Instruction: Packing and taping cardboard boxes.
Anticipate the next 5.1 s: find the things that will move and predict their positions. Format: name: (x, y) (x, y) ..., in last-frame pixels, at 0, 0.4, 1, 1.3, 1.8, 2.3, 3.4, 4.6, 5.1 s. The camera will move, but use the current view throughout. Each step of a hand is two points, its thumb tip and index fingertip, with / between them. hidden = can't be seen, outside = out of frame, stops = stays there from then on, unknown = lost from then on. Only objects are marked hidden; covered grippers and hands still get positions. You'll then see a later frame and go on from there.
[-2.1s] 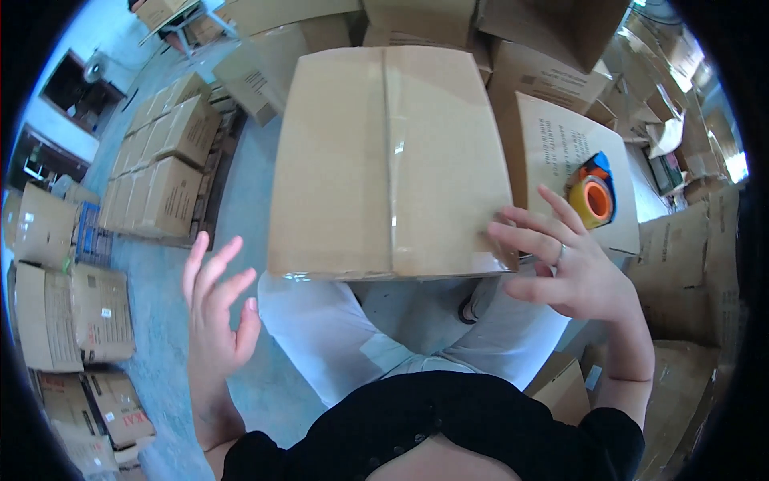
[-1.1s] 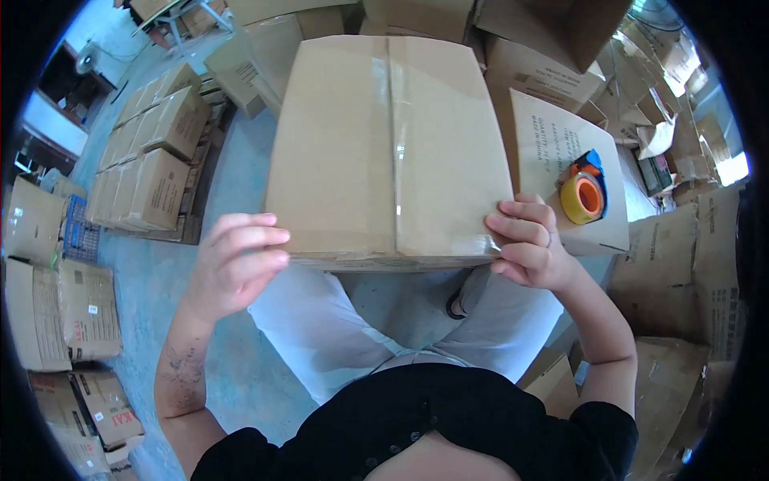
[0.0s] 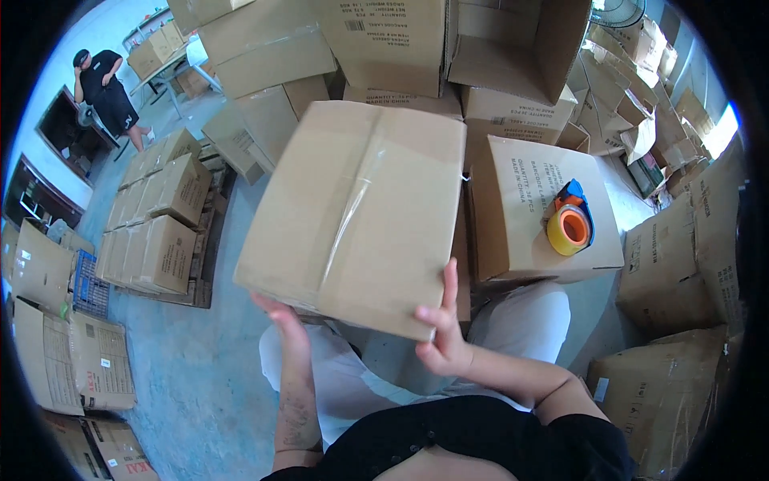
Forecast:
taped cardboard box: (358, 216) (350, 225) (367, 227) stops
blue and orange tape dispenser: (571, 220) (571, 220) (571, 220) (571, 220) (554, 262) (510, 356) (461, 403) (514, 263) (515, 262)
left hand: (265, 307)/(246, 279) (220, 353)/(218, 294) (231, 225)/(229, 208) (219, 273)/(259, 228) (489, 391)/(489, 323) (491, 396)/(495, 340) (400, 388)/(407, 391) (287, 322)/(298, 331) (320, 324)/(325, 337)
right hand: (409, 349)/(411, 307) (516, 243)/(516, 193) (448, 406)/(430, 377) (595, 219)/(600, 212) (569, 271)/(581, 249) (553, 366)/(503, 325) (496, 440)/(497, 368) (526, 265)/(526, 237) (524, 261)/(531, 234)

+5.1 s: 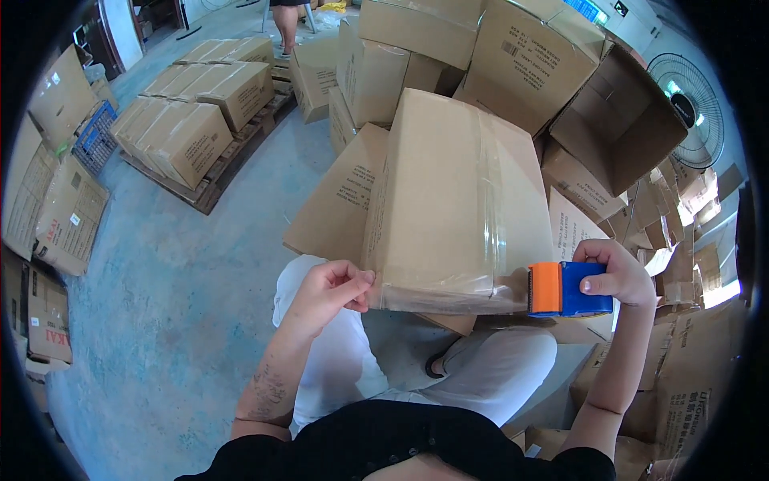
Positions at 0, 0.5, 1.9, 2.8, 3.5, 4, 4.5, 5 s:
taped cardboard box: (459, 204) (459, 204) hidden (450, 206) (448, 199) (451, 197) (449, 203) (448, 186)
blue and orange tape dispenser: (568, 289) (573, 296) (560, 305) (491, 337) (590, 280) stops
left hand: (369, 272)/(362, 288) (394, 225)/(394, 207) unknown
right hand: (581, 288)/(580, 275) (580, 292)/(583, 282) (562, 304)/(569, 299) (487, 310)/(489, 310) (611, 266)/(611, 263) (496, 307)/(504, 254) (536, 306)/(527, 269) (526, 298)/(522, 295)

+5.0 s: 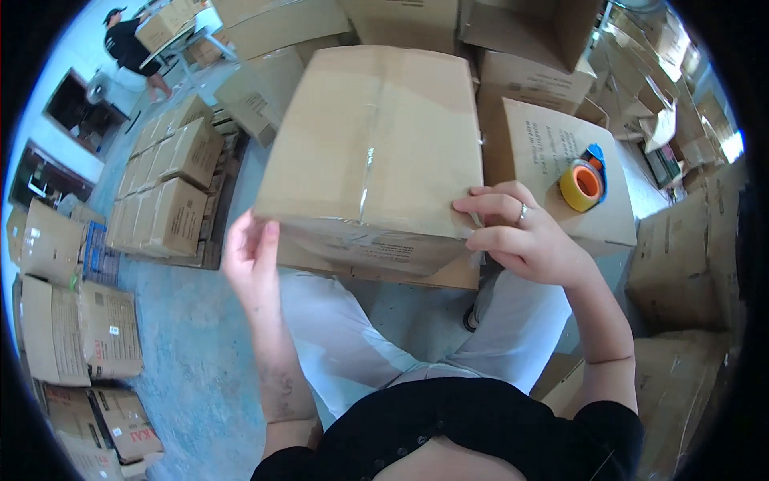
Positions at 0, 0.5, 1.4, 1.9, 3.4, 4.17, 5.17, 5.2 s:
taped cardboard box: (375, 156) (360, 167) (361, 166) (367, 167) (352, 176) (363, 161) (277, 238) (261, 226)
left hand: (275, 221)/(262, 205) (269, 199)/(264, 189) (343, 240)/(293, 210) (345, 267)/(313, 200) (371, 253)/(373, 208) (383, 246)/(376, 214) (261, 336)/(246, 295) (254, 338)/(235, 295)
right hand: (493, 241)/(476, 243) (470, 245)/(459, 240) (471, 246)/(463, 238) (475, 255)/(462, 258) (457, 260)/(456, 260) (434, 282)/(496, 220) (408, 359)/(444, 236) (407, 360)/(441, 232)

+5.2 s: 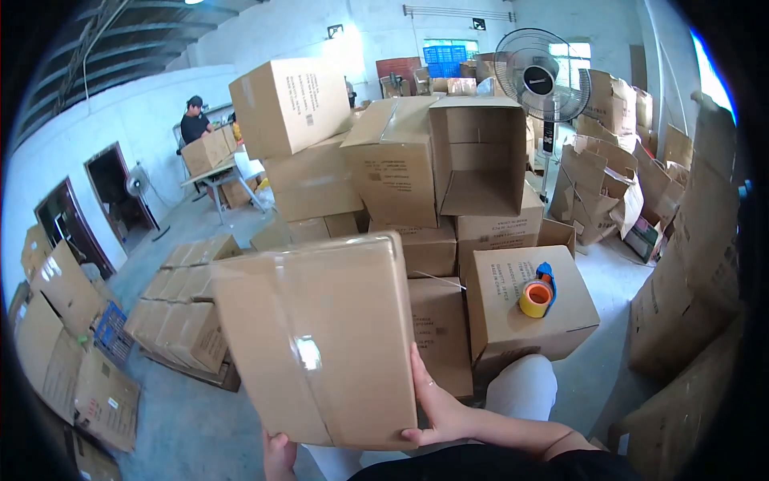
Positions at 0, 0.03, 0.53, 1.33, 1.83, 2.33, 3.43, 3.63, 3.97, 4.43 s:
taped cardboard box: (318, 343) (312, 333) (327, 77) (329, 86) (359, 78) (374, 67) (357, 85) (357, 85) (357, 85) hidden
left hand: (285, 427)/(274, 397) (280, 426)/(267, 394) (304, 201)/(267, 157) (381, 353)/(380, 345) (394, 358)/(391, 350) (405, 366)/(400, 361) outside outside outside outside
right hand: (402, 426)/(421, 345) (401, 424)/(417, 341) (418, 154)/(457, 90) (374, 127)/(355, 95) (370, 134)/(339, 106) (386, 103)/(369, 95) (440, 405)/(422, 395) (457, 405)/(437, 379) (452, 406)/(435, 372) (452, 404)/(438, 379)

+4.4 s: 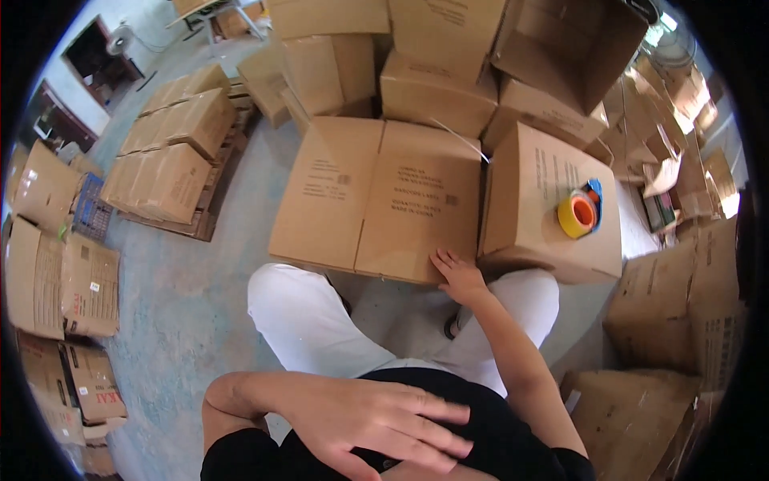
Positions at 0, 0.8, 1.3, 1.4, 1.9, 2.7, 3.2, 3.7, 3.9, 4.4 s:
untaped folding cardboard box: (376, 198) (379, 203) (375, 208) (372, 212) (368, 211) (348, 187) (339, 199) (353, 215) (349, 210) (348, 211)
left hand: outside (283, 234)/(273, 237) (246, 215)/(245, 227) (234, 215)/(239, 227) (141, 216)/(171, 200) (153, 212)/(155, 201) (149, 240)/(149, 230) (184, 281)/(197, 254) (189, 297)/(206, 268) (174, 322)/(184, 239)
right hand: (441, 290)/(433, 257) (453, 289)/(479, 275) (476, 292)/(477, 283) (482, 295)/(483, 281) (509, 270)/(518, 247) (577, 217)/(576, 212) (587, 209)/(576, 189) (602, 178)/(589, 173) (602, 181)/(591, 175) (585, 159)/(557, 130)

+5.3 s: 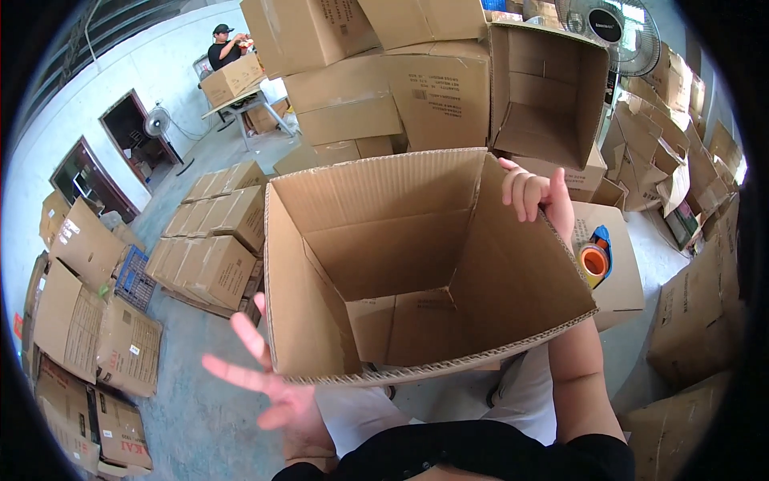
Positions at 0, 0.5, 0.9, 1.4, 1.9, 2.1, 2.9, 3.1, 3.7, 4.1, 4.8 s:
untaped folding cardboard box: (415, 267) (413, 276) (409, 301) (413, 305) (421, 288) (425, 288) (408, 285) (413, 284) (434, 307) (428, 302) (434, 306)
left hand: (258, 432)/(233, 344) (300, 380)/(351, 381) (404, 404)/(403, 390) (371, 379)/(412, 368) (279, 400)/(352, 347) (282, 391)/(347, 330) (337, 316)/(296, 267) (357, 218)/(322, 158) (406, 335)/(427, 294) (407, 325)/(414, 286) (399, 328)/(416, 291)
right hand: (568, 166)/(536, 218) (491, 201)/(494, 240) (401, 310)/(422, 300) (431, 228)/(435, 220) (611, 287)/(523, 287) (565, 366)/(502, 337) (478, 349)/(473, 315) (462, 389)/(456, 327) (466, 404)/(466, 343) (470, 409)/(466, 340) (512, 277)/(511, 247)

